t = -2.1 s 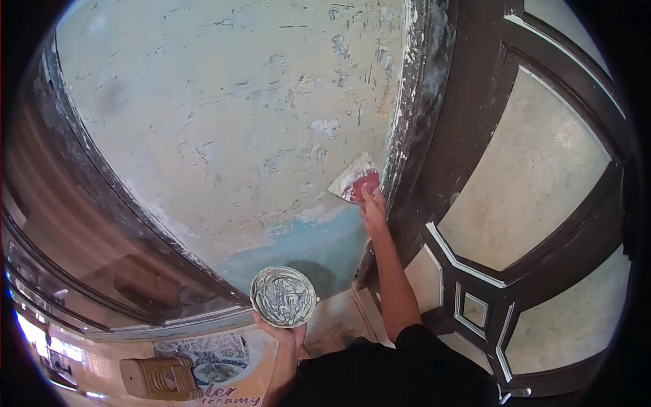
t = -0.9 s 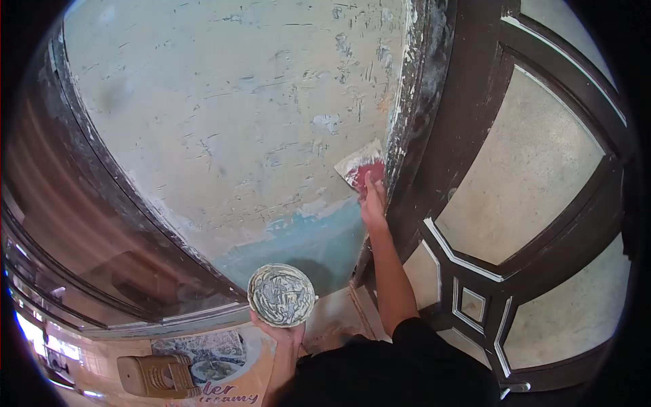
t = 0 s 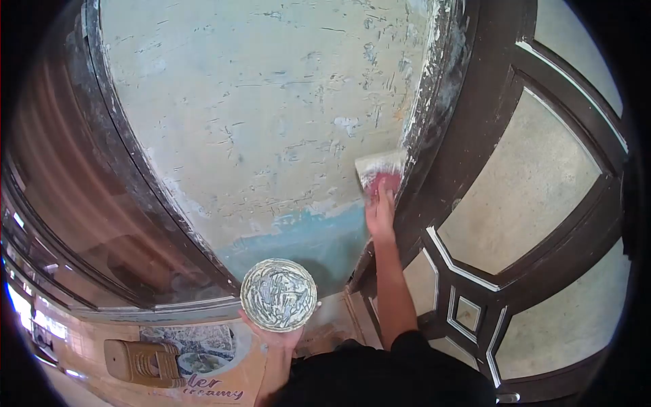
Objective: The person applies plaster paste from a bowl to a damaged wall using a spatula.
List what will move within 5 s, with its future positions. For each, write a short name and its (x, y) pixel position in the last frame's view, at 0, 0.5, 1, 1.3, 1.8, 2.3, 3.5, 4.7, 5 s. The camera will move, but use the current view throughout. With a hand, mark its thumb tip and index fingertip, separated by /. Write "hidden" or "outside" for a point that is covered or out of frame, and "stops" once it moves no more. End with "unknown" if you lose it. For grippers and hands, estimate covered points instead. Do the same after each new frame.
round bowl of plaster paste: (278, 295) (280, 301) (280, 303) (272, 298) (265, 293) (249, 294) (261, 292) (251, 293) (251, 294)
red plastic spatula: (380, 175) (366, 228) (350, 237) (377, 218) (309, 275) (289, 282) (294, 266) (304, 280) (301, 280)
left hand: (238, 311)/(267, 276) (240, 316)/(270, 280) (242, 322)/(269, 287) (230, 311)/(265, 280) (223, 299)/(262, 277) (214, 310)/(243, 278) (227, 303)/(260, 278) (221, 316)/(247, 283) (224, 324)/(250, 285)
right hand: (382, 184)/(380, 182) (368, 233)/(367, 233) (359, 239)/(357, 242) (383, 231)/(379, 231) (320, 287)/(319, 283) (300, 294)/(301, 291) (310, 277)/(312, 270) (315, 289)/(312, 290) (312, 289)/(308, 292)

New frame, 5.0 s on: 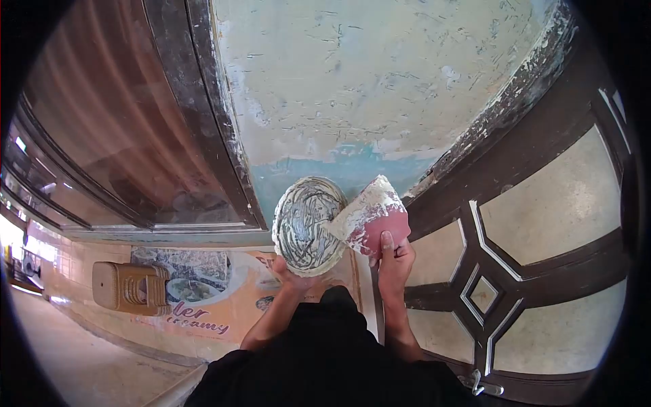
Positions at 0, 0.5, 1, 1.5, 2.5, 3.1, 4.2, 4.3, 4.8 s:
round bowl of plaster paste: (310, 226) (314, 222) (317, 219) (344, 206) (341, 198) (325, 208) (334, 202) (334, 204) (339, 207)
red plastic spatula: (372, 219) (362, 221) (365, 220) (428, 205) (450, 164) (388, 179) (378, 173) (379, 177) (383, 190)
left hand: (273, 260)/(305, 215) (282, 243)/(308, 213) (283, 236)/(310, 212) (296, 214)/(331, 188) (298, 207)/(329, 180) (280, 222)/(311, 192) (288, 214)/(324, 183) (290, 213)/(324, 184) (294, 213)/(328, 188)
right hand: (384, 232)/(377, 235) (377, 232)/(370, 236) (381, 228)/(371, 229) (428, 219)/(415, 215) (458, 176)/(456, 163) (398, 184)/(396, 181) (387, 171)/(383, 174) (388, 178)/(383, 181) (394, 201)/(391, 202)

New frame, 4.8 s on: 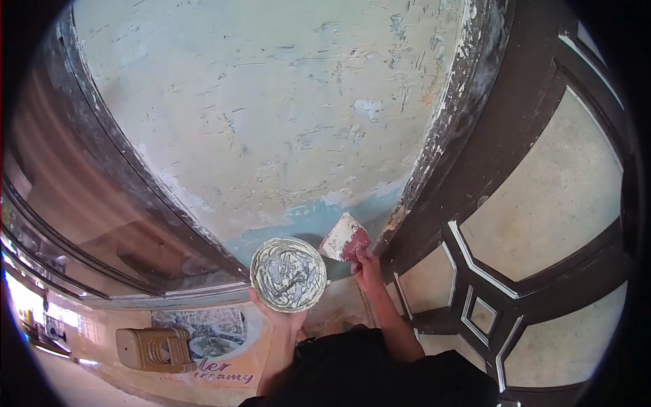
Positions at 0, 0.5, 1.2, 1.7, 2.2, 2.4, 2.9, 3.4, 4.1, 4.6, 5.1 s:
round bowl of plaster paste: (288, 275) (287, 277) (285, 281) (270, 286) (275, 285) (277, 284) (277, 290) (278, 290) (278, 291) (286, 299) (287, 302)
red plastic spatula: (346, 239) (377, 250) (374, 230) (343, 209) (348, 214) (352, 220) (353, 203) (354, 205) (355, 210) (355, 221) (354, 219)
right hand: (359, 248)/(356, 249) (382, 260)/(378, 257) (377, 233)/(373, 230) (346, 214)/(343, 214) (345, 218)/(345, 217) (351, 224)/(348, 222) (357, 205)/(355, 209) (360, 207)/(357, 210) (358, 211)/(358, 213) (360, 220)/(357, 224) (361, 219)/(358, 222)

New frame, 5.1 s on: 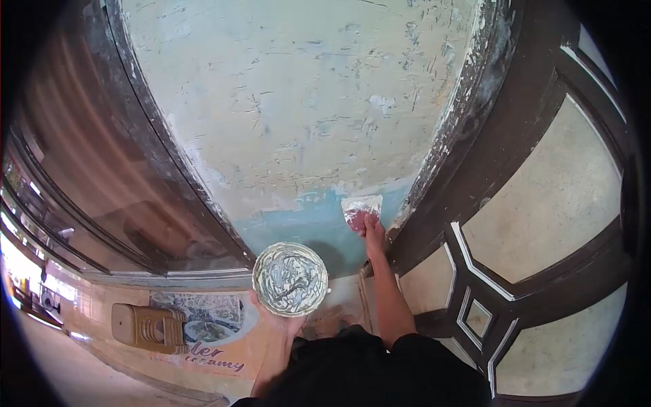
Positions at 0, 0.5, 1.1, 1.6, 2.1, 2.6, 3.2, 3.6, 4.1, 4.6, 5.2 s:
round bowl of plaster paste: (290, 279) (293, 278) (296, 277) (317, 273) (322, 265) (302, 256) (301, 251) (285, 256) (295, 260) (281, 267) (273, 272)
red plastic spatula: (361, 212) (356, 221) (356, 225) (362, 206) (381, 191) (375, 187) (362, 189) (346, 205) (357, 217) (373, 210) (362, 195)
right hand: (368, 211)/(364, 215) (363, 222)/(360, 224) (361, 228)/(359, 231) (367, 210)/(369, 212) (388, 194)/(394, 194) (381, 189)/(386, 189) (370, 190)/(376, 187) (357, 204)/(358, 207) (377, 226)/(371, 225) (380, 217)/(377, 210) (360, 200)/(361, 199)

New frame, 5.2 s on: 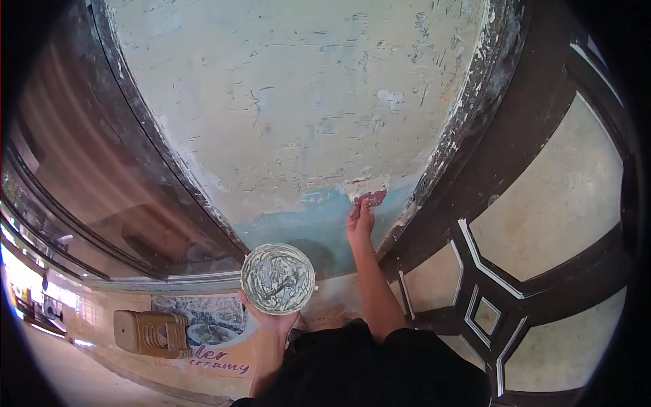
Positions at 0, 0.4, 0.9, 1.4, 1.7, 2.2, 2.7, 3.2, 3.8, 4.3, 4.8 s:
round bowl of plaster paste: (278, 279) (282, 280) (283, 283) (290, 278) (284, 277) (284, 278) (295, 278) (292, 280) (287, 278) (283, 277) (283, 271)
red plastic spatula: (366, 193) (368, 206) (370, 203) (368, 201) (369, 193) (387, 197) (386, 202) (365, 216) (362, 218) (360, 232) (371, 253)
left hand: (235, 290)/(270, 262) (239, 289)/(273, 262) (240, 291)/(273, 262) (247, 287)/(282, 259) (244, 287)/(277, 259) (242, 291)/(277, 259) (251, 289)/(284, 259) (249, 290)/(283, 261) (243, 287)/(278, 259) (241, 285)/(275, 259) (241, 278)/(275, 253)
right hand: (365, 199)/(366, 198) (367, 216)/(369, 212) (374, 210)/(376, 206) (372, 201)/(374, 197) (372, 193)/(373, 188) (389, 195)/(391, 192) (387, 200)/(391, 197) (370, 213)/(370, 212) (369, 218)/(368, 217) (360, 244)/(363, 237) (378, 239)/(376, 246)

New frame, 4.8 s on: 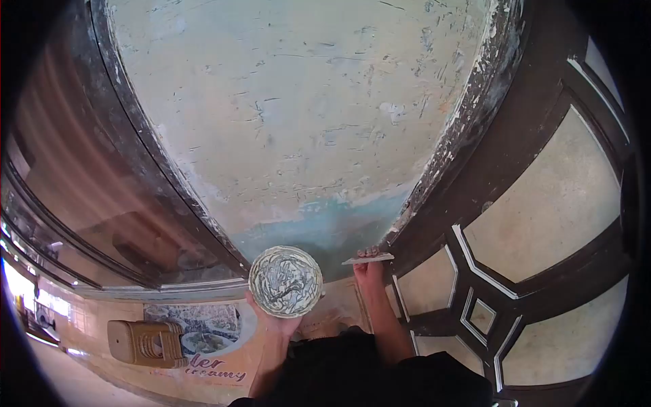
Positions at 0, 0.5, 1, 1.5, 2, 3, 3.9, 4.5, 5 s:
round bowl of plaster paste: (285, 282) (285, 280) (283, 285) (288, 292) (289, 293) (292, 296) (291, 269) (302, 274) (295, 276)
red plastic spatula: (368, 259) (360, 215) (358, 208) (363, 203) (366, 200) (362, 213) (343, 280) (355, 249) (344, 256)
right hand: (375, 246)/(373, 253) (370, 220)/(369, 218) (363, 214)/(364, 210) (369, 207)/(368, 205) (370, 199)/(368, 195) (367, 217)/(365, 215) (350, 275)/(347, 265) (367, 256)/(369, 244) (354, 260)/(354, 252)

